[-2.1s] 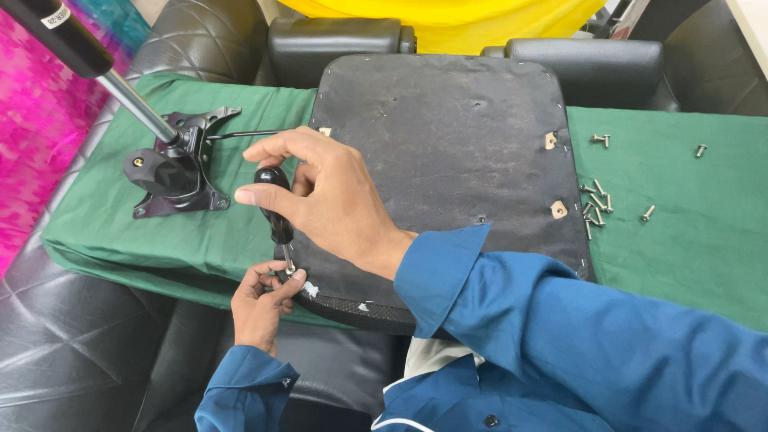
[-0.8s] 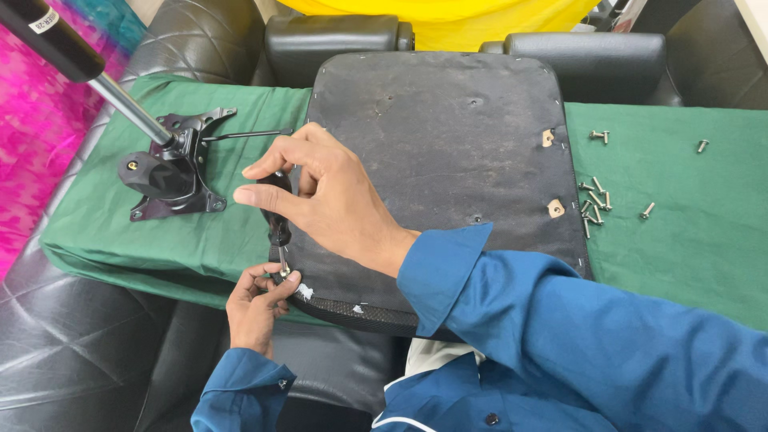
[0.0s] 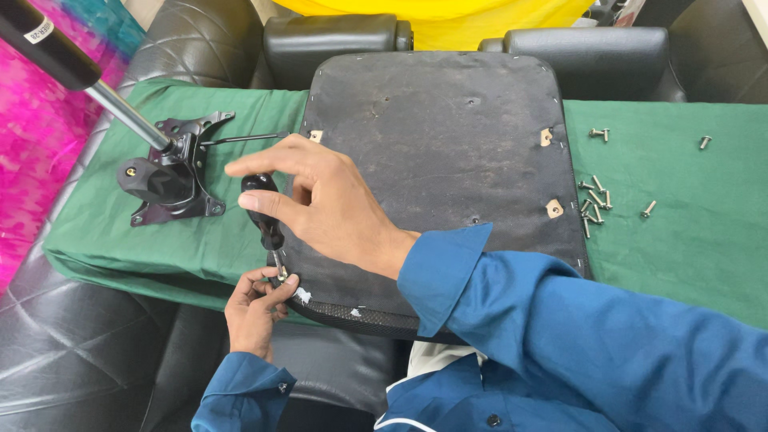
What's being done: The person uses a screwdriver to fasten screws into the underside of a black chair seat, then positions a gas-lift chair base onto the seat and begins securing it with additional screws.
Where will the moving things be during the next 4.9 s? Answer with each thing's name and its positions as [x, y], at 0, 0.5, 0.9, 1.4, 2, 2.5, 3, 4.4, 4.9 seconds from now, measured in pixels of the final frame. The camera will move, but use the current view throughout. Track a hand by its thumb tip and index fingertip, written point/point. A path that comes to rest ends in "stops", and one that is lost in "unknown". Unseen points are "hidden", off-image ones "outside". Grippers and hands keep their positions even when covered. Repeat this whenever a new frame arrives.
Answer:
right hand: [249, 206]/[237, 174] [248, 201]/[241, 181] [245, 205]/[239, 182] [259, 204]/[236, 175] [259, 200]/[226, 178] [248, 195]/[226, 173] [228, 208]/[216, 183] [235, 207]/[228, 190] [251, 205]/[234, 180]

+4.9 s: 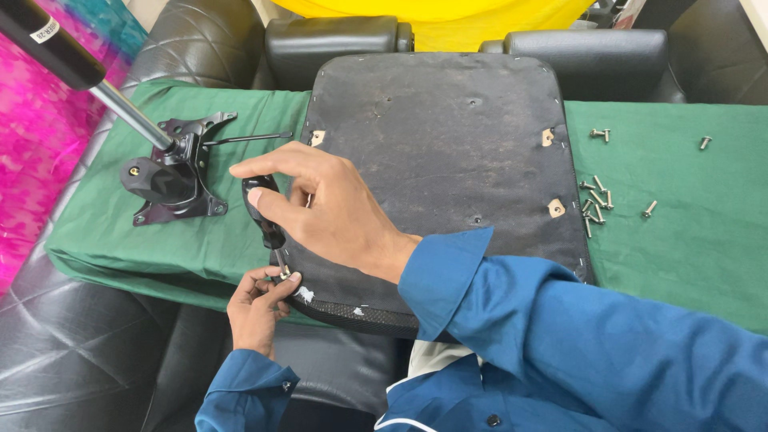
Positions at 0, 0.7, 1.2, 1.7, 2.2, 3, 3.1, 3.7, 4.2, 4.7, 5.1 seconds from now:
black-handled screwdriver: [270, 226] [270, 233] [294, 227] [391, 152] [423, 190] [418, 188] [418, 187] [418, 188] [416, 189] [422, 183] [420, 195]
silver screw: [286, 274] [284, 274] [283, 276] [281, 277] hidden hidden hidden hidden hidden [440, 206] [526, 192]
left hand: [297, 280]/[282, 273] [297, 280]/[281, 272] [294, 281]/[280, 273] [294, 279]/[280, 280] [299, 272]/[279, 275] [297, 266]/[268, 289] [297, 268]/[267, 282] [292, 270]/[266, 281] [287, 251]/[273, 269] [441, 200]/[433, 211] [461, 204]/[441, 179]
right hand: [256, 202]/[240, 177] [241, 218]/[234, 198] [283, 210]/[267, 185] [395, 163]/[400, 153] [443, 233]/[438, 224] [435, 236]/[433, 226] [436, 236]/[433, 226] [437, 236]/[434, 225] [436, 236]/[433, 226] [441, 227]/[441, 201] [532, 203]/[531, 194]

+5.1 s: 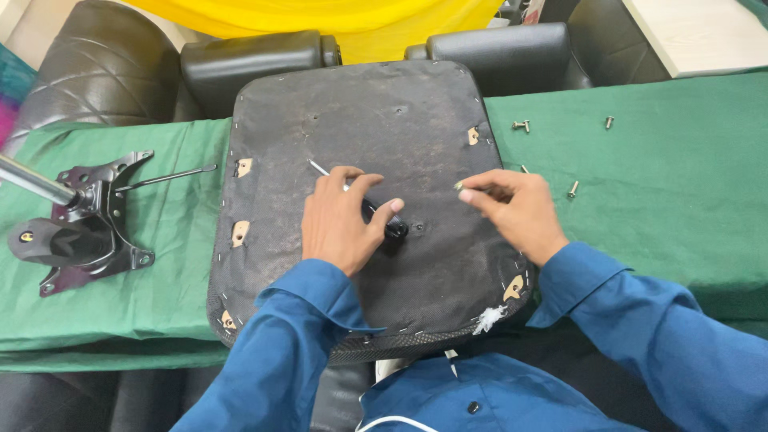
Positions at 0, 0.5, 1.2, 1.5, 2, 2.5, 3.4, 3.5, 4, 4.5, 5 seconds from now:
gas-lift chair base with black mounting plate: [82, 215] [82, 215] [82, 215] [82, 215] [82, 215] [90, 194] [97, 200] [97, 202] [93, 178] [216, 154] [260, 168]
silver screw: [460, 186] [531, 181] [531, 181] [526, 182] [519, 184] stops
left hand: [397, 208]/[375, 185] [383, 234]/[353, 180] [382, 231]/[354, 180] [383, 231]/[352, 178] [258, 185]/[212, 164] [43, 142]/outside [39, 156]/[16, 174] [38, 153]/[16, 171] outside [113, 52]/[79, 66] [211, 58]/[179, 69]
right hand: [464, 197]/[463, 188] [537, 182]/[543, 176] [540, 178]/[549, 172] [520, 156]/[524, 147] [335, 218]/[327, 194] [303, 282]/[271, 216] [301, 275]/[268, 208] [301, 276]/[269, 209] [312, 284]/[278, 220] [350, 276]/[336, 198] [350, 272]/[345, 195]

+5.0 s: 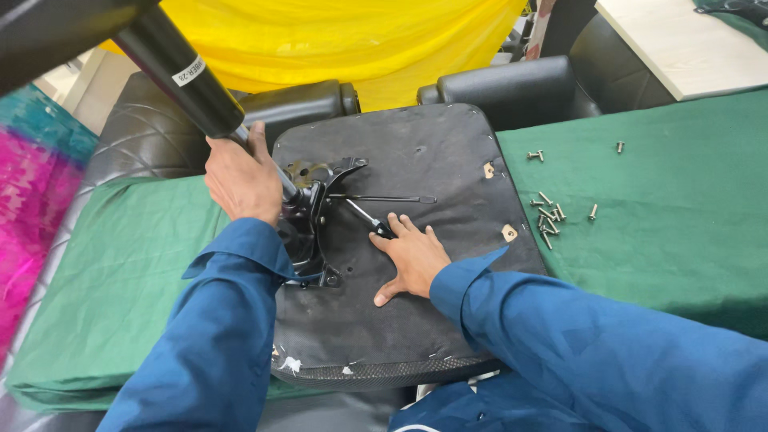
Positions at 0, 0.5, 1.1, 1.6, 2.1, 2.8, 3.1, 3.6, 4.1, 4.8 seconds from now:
black-handled screwdriver: [382, 229] [454, 245] [615, 206] [622, 223] stops
gas-lift chair base with black mounting plate: [298, 214] [302, 213] [305, 210] [309, 212] [358, 214] [391, 204] [373, 212] [368, 211] stops
left hand: [258, 123]/[232, 133] [271, 128]/[239, 136] [279, 148]/[254, 134] [287, 152]/[259, 138] [342, 151]/[310, 136] [388, 145]/[347, 109] [333, 168]/[319, 151] [337, 296]/[323, 273] [332, 286]/[322, 268] [332, 287]/[321, 267]
right hand: [380, 306]/[372, 233] [469, 260]/[455, 254] [611, 215]/[615, 200] [573, 177]/[576, 168] [438, 266]/[442, 216] [435, 267]/[438, 224] [438, 283]/[438, 245] [435, 283]/[433, 251] [438, 284]/[428, 255] [432, 277]/[429, 255]

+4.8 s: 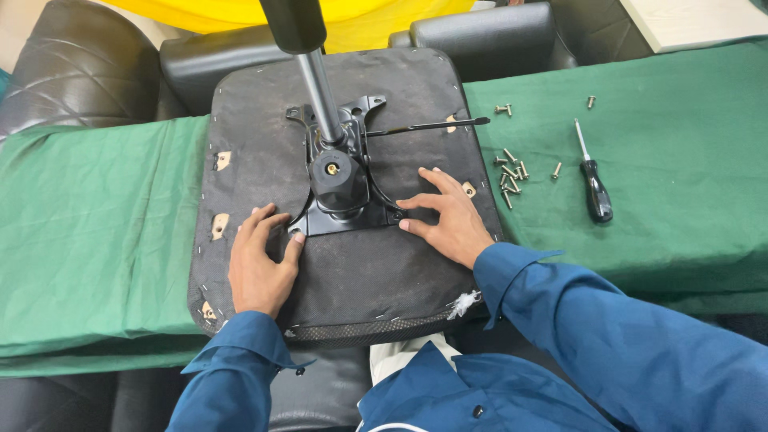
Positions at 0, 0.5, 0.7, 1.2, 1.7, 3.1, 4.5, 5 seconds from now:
silver screw: [506, 198] [506, 198] [506, 198] [506, 198] [506, 198] [506, 198] [427, 188] [399, 214]
left hand: [300, 238]/[289, 218] [300, 219]/[290, 219] [296, 216]/[288, 220] [300, 217]/[288, 221] [302, 240]/[288, 220] [304, 242]/[289, 222] [329, 244]/[282, 198] [371, 194]/[319, 162]
right hand: [405, 228]/[401, 206] [402, 225]/[405, 205] [403, 226]/[406, 205] [402, 224]/[405, 204] [410, 225]/[407, 203] [411, 224]/[408, 203] [433, 185]/[429, 173] [399, 215]/[396, 204]

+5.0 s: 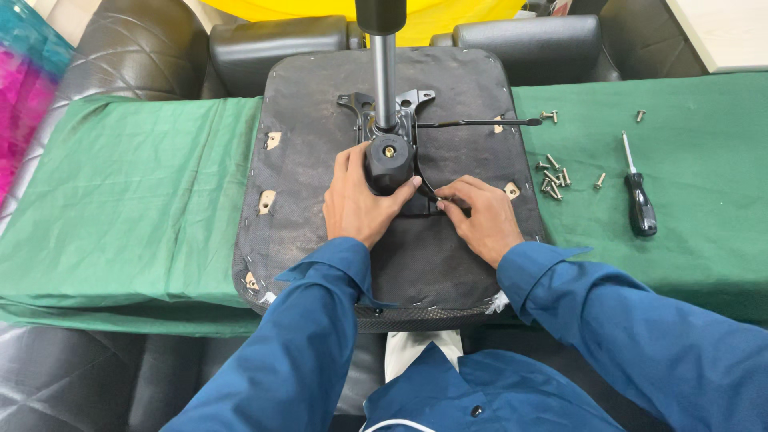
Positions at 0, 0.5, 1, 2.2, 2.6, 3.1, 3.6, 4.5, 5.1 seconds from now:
black-handled screwdriver: [635, 185] [635, 185] [637, 182] [498, 125] [473, 133] [463, 136] [458, 128] [459, 117] [455, 122]
left hand: [419, 181]/[370, 145] [418, 182]/[370, 146] [411, 217]/[360, 165] [446, 209]/[434, 199] [445, 206]/[436, 198] [445, 206]/[437, 197] [443, 201]/[439, 190] [438, 200]/[437, 187] [442, 206]/[438, 188]
right hand: [441, 206]/[438, 194] [470, 198]/[479, 178] [619, 205]/[648, 192] [514, 94]/[538, 35] [475, 113]/[489, 59] [461, 120]/[469, 63] [454, 124]/[458, 79] [464, 116]/[462, 70] [458, 116]/[456, 70]

